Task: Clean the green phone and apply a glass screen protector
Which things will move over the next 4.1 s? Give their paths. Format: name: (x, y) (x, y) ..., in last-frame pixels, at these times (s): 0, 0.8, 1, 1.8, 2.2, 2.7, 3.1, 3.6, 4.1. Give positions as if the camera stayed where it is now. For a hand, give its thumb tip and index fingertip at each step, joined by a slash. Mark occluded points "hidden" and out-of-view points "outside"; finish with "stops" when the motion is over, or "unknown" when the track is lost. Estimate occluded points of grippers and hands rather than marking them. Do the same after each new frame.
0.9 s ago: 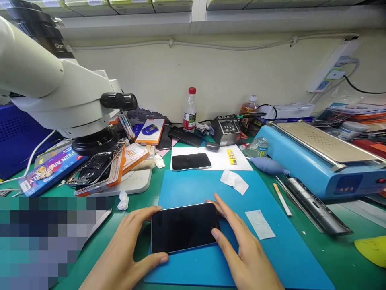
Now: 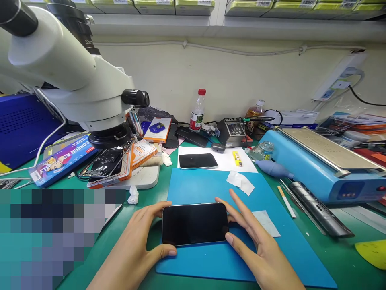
smartphone with black screen and pale metallic frame: (195, 224) (195, 220) (195, 221) (187, 219) stops
left hand: (164, 234)/(166, 202) (165, 241)/(168, 198) (167, 241)/(171, 199) (176, 246)/(170, 198) (171, 245)/(170, 205) (170, 244)/(169, 203) (167, 239)/(170, 204) (168, 239)/(170, 208) (172, 240)/(170, 208)
right hand: (228, 222)/(231, 192) (225, 219)/(225, 191) (224, 217)/(222, 193) (189, 221)/(181, 203) (179, 205)/(166, 207) (176, 203)/(161, 203) (172, 200)/(158, 204) stops

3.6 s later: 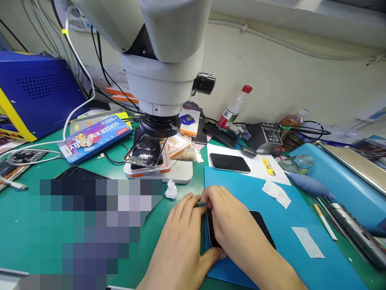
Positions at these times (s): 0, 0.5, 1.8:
left hand: (209, 245)/(210, 212) (213, 246)/(210, 213) (210, 241)/(218, 207)
right hand: (218, 205)/(206, 207) (217, 204)/(205, 207) (243, 268)/(230, 207)

